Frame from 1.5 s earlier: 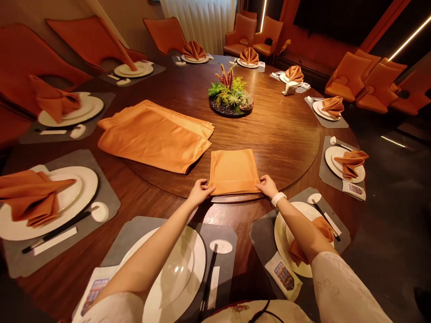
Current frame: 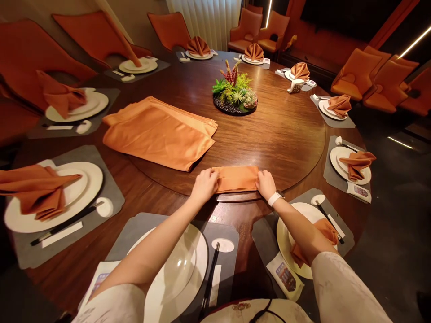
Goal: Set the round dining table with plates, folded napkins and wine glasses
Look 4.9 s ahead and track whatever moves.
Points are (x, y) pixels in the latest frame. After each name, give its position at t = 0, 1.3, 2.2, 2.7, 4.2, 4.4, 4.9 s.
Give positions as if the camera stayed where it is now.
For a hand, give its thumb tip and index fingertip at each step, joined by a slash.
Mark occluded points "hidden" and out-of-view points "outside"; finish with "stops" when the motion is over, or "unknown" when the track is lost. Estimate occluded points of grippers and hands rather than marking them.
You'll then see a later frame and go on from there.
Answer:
orange cloth napkin: (236, 179) (228, 197) (213, 187) (221, 186) (232, 183) (235, 183) (231, 184)
left hand: (218, 182)/(219, 176) (221, 173)/(218, 168) unknown
right hand: (256, 181)/(257, 180) (240, 199)/(234, 196) (222, 181)/(223, 183) (228, 180)/(231, 177) (243, 191)/(236, 188) (241, 178)/(237, 179) (236, 201)/(229, 189)

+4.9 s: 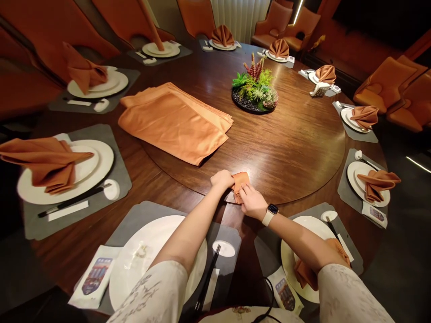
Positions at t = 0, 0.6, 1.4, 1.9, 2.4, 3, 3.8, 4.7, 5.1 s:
orange cloth napkin: (240, 186) (220, 225) (160, 266) (162, 261) (158, 266) stops
stack of orange napkins: (175, 122) (175, 122) (175, 122) (175, 122) (175, 122) (170, 121) (177, 127) (214, 160) (218, 155)
left hand: (232, 182)/(230, 181) (199, 212)/(205, 203) (109, 274)/(141, 263) (106, 261)/(128, 249) (139, 203)/(144, 194) (158, 184)/(167, 184) (144, 194)/(156, 194) (195, 150)/(185, 149) (182, 134)/(176, 135)
right hand: (243, 205)/(238, 191) (221, 238)/(219, 227) (167, 268)/(160, 273) (182, 265)/(179, 270) (205, 226)/(205, 230) (200, 138)/(207, 136) (212, 145)/(213, 137) (275, 161)/(277, 169) unknown

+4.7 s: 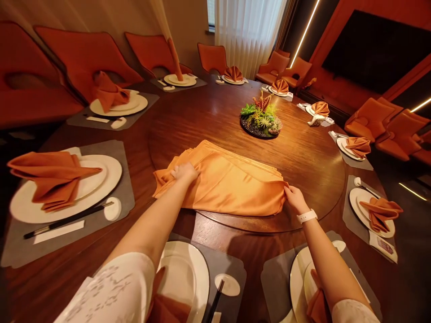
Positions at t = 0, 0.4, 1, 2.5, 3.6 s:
stack of orange napkins: (222, 182) (224, 175) (221, 180) (221, 184) (254, 179)
left hand: (203, 171)/(194, 169) (193, 155)/(188, 156) (179, 181)/(173, 179) unknown

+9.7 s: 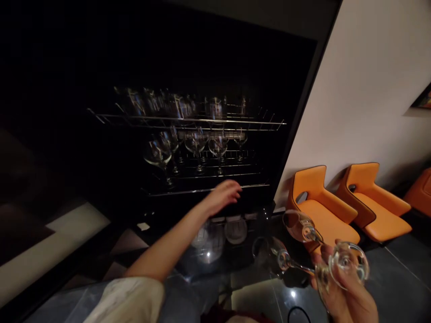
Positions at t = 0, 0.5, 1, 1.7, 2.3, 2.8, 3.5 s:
clear wine glass: (306, 233) (295, 238) (292, 247) (305, 251) (319, 255) (330, 259) (316, 268)
clear wine glass: (278, 257) (265, 263) (277, 275) (293, 285) (296, 282) (298, 279) (260, 271)
clear wine glass: (218, 148) (219, 145) (231, 186) (276, 215) (288, 212) (298, 209) (282, 224)
clear wine glass: (196, 146) (196, 146) (196, 146) (196, 146) (195, 141) (235, 217) (245, 245)
left hand: (246, 199)/(247, 201) (226, 154)/(228, 159) (241, 185)/(239, 194) (288, 223)/(292, 232) (204, 152)/(205, 155) (247, 217)/(247, 221) (272, 264)/(282, 268)
right hand: (329, 260)/(327, 239) (315, 268)/(316, 244) (301, 270)/(298, 228) (319, 279)/(307, 235) unknown

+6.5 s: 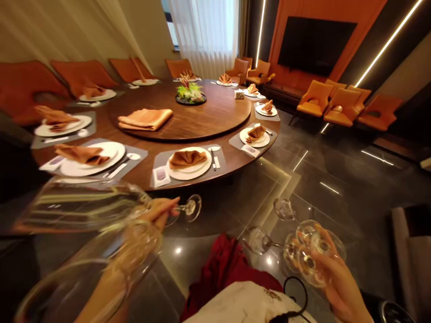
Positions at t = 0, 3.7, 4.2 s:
clear wine glass: (306, 239) (318, 119) hidden
clear wine glass: (261, 241) (304, 123) hidden
clear wine glass: (286, 212) (312, 116) hidden
clear wine glass: (291, 258) (318, 127) hidden
clear wine glass: (101, 205) (260, 104) hidden
clear wine glass: (94, 274) (238, 116) (238, 116)
left hand: (170, 210)/(181, 201) (267, 107)/(264, 111) unknown
right hand: (313, 249)/(314, 226) (321, 115)/(321, 117) unknown

